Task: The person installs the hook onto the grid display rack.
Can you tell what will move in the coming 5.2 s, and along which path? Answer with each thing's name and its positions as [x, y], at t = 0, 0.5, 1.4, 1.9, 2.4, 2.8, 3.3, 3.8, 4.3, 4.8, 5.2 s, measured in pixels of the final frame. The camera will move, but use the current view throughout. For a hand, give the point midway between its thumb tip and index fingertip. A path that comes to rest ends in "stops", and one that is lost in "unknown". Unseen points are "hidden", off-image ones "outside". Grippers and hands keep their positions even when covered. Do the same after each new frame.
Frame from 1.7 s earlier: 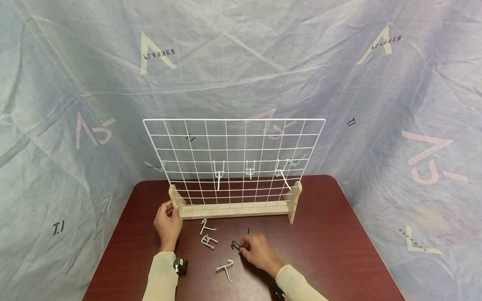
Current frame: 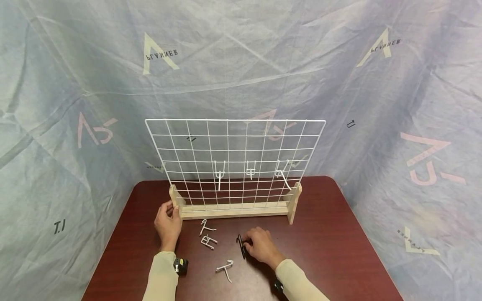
black wire hook: [242, 246] [242, 246] [241, 245] [241, 242] [244, 243] [243, 240] [240, 231] [229, 217] [219, 209] [207, 201] [199, 194]
right hand: [244, 244] [246, 248] [246, 245] [247, 241] [247, 241] [246, 237] [242, 228] [233, 217] [223, 209] [213, 201] [205, 195]

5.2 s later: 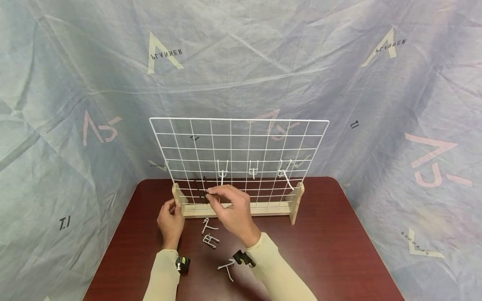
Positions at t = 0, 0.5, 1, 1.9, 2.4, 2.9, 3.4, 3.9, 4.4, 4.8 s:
black wire hook: [202, 192] [193, 172] [188, 167] [189, 165] [190, 167] [191, 169] stops
right hand: [208, 194] [196, 176] [189, 170] [185, 171] [185, 176] [186, 181] [187, 184] [193, 192] [205, 201] [215, 210]

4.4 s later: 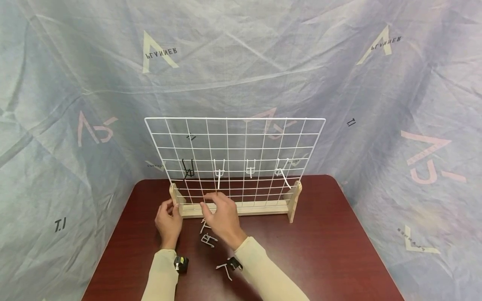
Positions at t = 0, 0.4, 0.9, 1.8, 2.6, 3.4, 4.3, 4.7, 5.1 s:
white wire hook: [209, 240] [209, 240] [209, 240] [206, 238] [204, 237] [205, 238] [213, 229] [222, 219] [230, 208]
right hand: [203, 201] [213, 209] [214, 221] [204, 234] [204, 236] [208, 233] [218, 226] [226, 218] [234, 209]

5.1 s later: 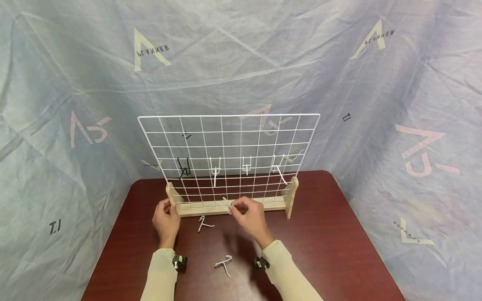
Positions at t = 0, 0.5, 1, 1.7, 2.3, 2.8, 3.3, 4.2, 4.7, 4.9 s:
white wire hook: [227, 206] [238, 196] [247, 190] [262, 182] stops
right hand: [231, 207] [242, 200] [252, 193] [265, 187] [263, 189] [261, 192] [261, 193] [251, 214] [245, 226] [242, 232]

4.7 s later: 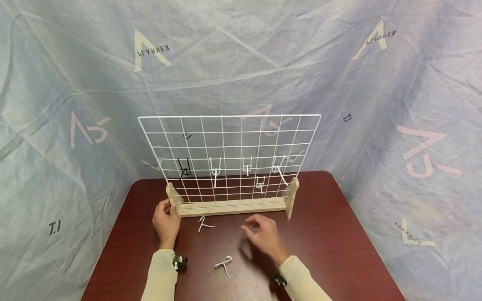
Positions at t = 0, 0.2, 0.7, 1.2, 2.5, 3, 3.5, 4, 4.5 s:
white wire hook: [224, 264] [224, 264] [224, 264] [222, 264] [225, 260] [225, 257] [225, 260] [226, 249] [231, 230]
right hand: [245, 227] [243, 232] [231, 253] [226, 269] [229, 262] [229, 258] [227, 259] [228, 249] [233, 230]

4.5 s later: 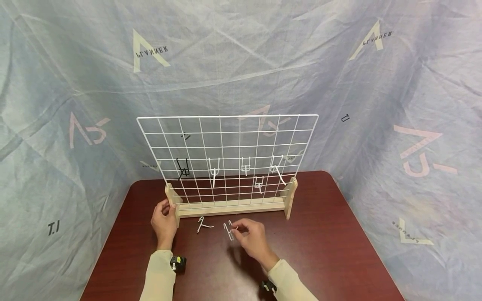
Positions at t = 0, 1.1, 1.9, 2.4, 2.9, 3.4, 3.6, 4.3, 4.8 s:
white wire hook: [230, 230] [231, 200] [232, 189] stops
right hand: [232, 230] [235, 201] [233, 190] [233, 191] [231, 186] [230, 186] [229, 187] [228, 192] [229, 196]

